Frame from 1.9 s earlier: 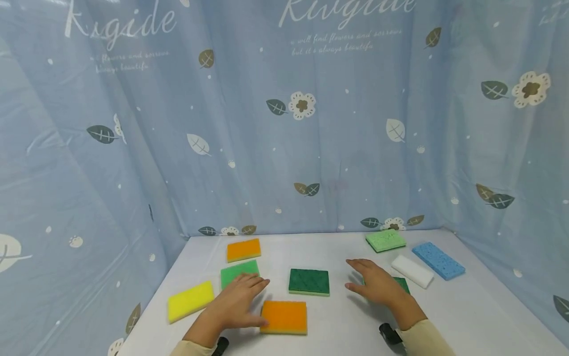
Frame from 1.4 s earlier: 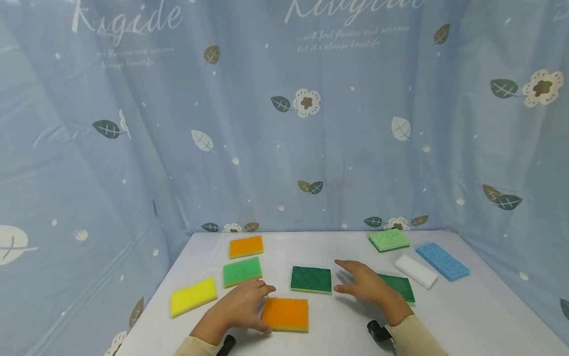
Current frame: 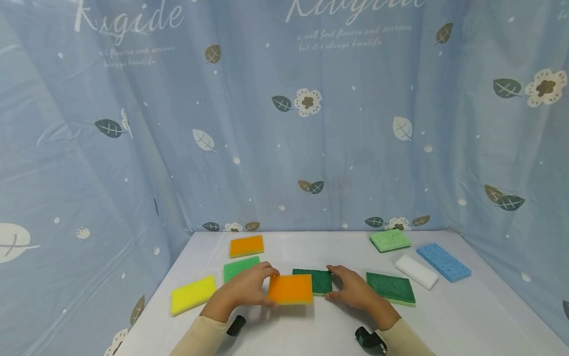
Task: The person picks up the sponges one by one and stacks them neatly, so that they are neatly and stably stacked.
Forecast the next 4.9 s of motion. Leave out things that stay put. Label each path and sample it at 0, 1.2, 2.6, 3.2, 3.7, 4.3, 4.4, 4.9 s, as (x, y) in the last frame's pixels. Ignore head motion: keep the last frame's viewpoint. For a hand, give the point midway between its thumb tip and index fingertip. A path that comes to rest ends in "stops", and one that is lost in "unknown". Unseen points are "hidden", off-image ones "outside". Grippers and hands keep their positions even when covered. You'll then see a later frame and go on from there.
orange and yellow sponge: (291, 290) (304, 280) (309, 279) (305, 283) stops
dark green scouring sponge: (313, 282) (312, 291) (310, 297) stops
left hand: (276, 295) (292, 285) stops
right hand: (324, 284) (323, 286) (324, 285) (325, 282) (349, 281) (386, 293) stops

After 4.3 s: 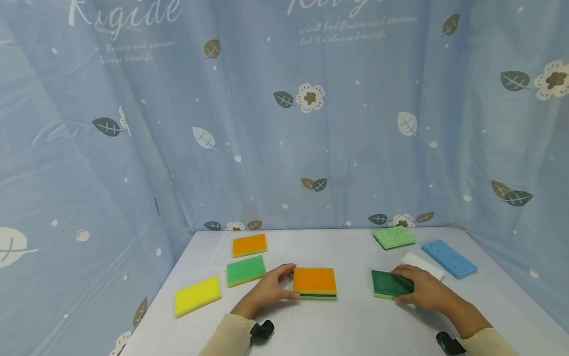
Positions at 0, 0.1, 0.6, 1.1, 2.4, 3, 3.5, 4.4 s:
dark green scouring sponge: (395, 286) (395, 286) (393, 284) (373, 276) (324, 272) (318, 274) stops
right hand: (392, 292) (396, 294) (394, 291) (374, 282) (324, 279) unknown

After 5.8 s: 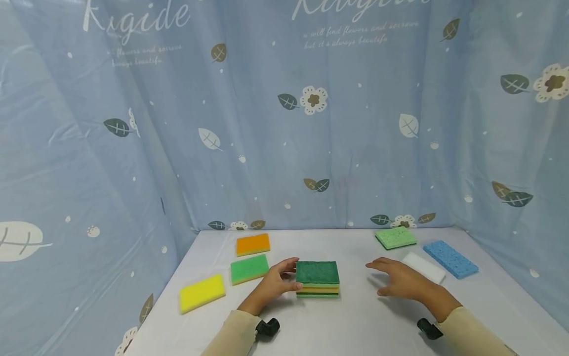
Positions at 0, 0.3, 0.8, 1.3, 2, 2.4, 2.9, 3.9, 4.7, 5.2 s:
white sponge: (424, 268) (424, 268) (424, 268) (422, 268) (421, 267) (417, 265) (401, 261) (377, 259) (357, 261) (344, 264)
right hand: (371, 283) (386, 280) (407, 274) (422, 274) (427, 277) (423, 272) (406, 268) (380, 265) (359, 268) (347, 271)

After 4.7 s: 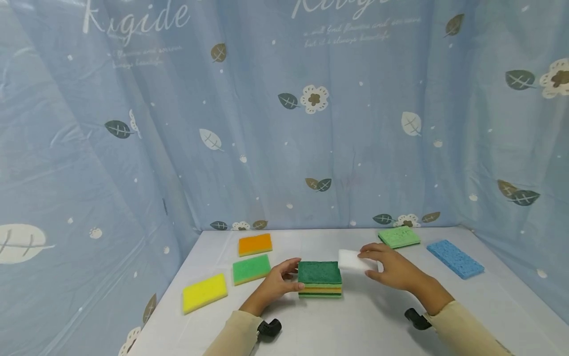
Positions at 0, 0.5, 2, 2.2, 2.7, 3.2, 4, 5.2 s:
white sponge: (358, 262) (346, 264) (324, 270) stops
right hand: (362, 268) (349, 272) (327, 275) (326, 277) (327, 276) (329, 275) (330, 276) (385, 275)

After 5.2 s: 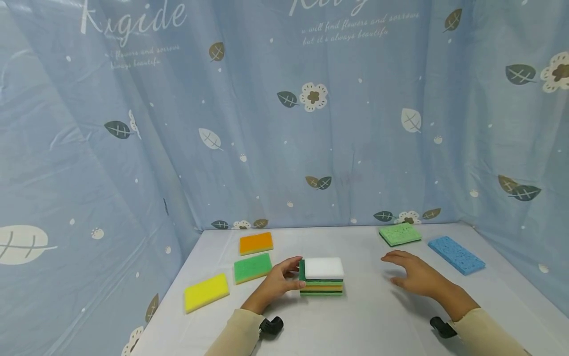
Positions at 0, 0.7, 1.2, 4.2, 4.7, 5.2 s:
right hand: (386, 273) (421, 273) (432, 269) unknown

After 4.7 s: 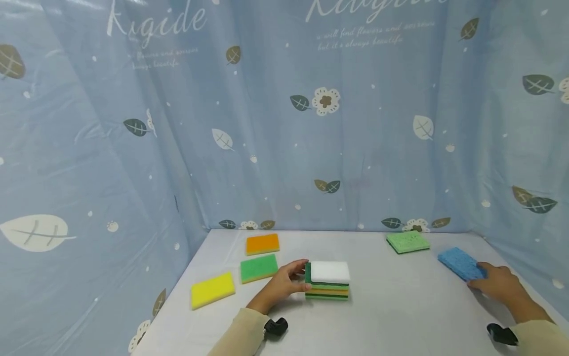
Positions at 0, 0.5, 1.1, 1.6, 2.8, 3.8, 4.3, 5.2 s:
blue sponge: hidden hidden (424, 254) (410, 253) (382, 253) (363, 251) (352, 254) (335, 260)

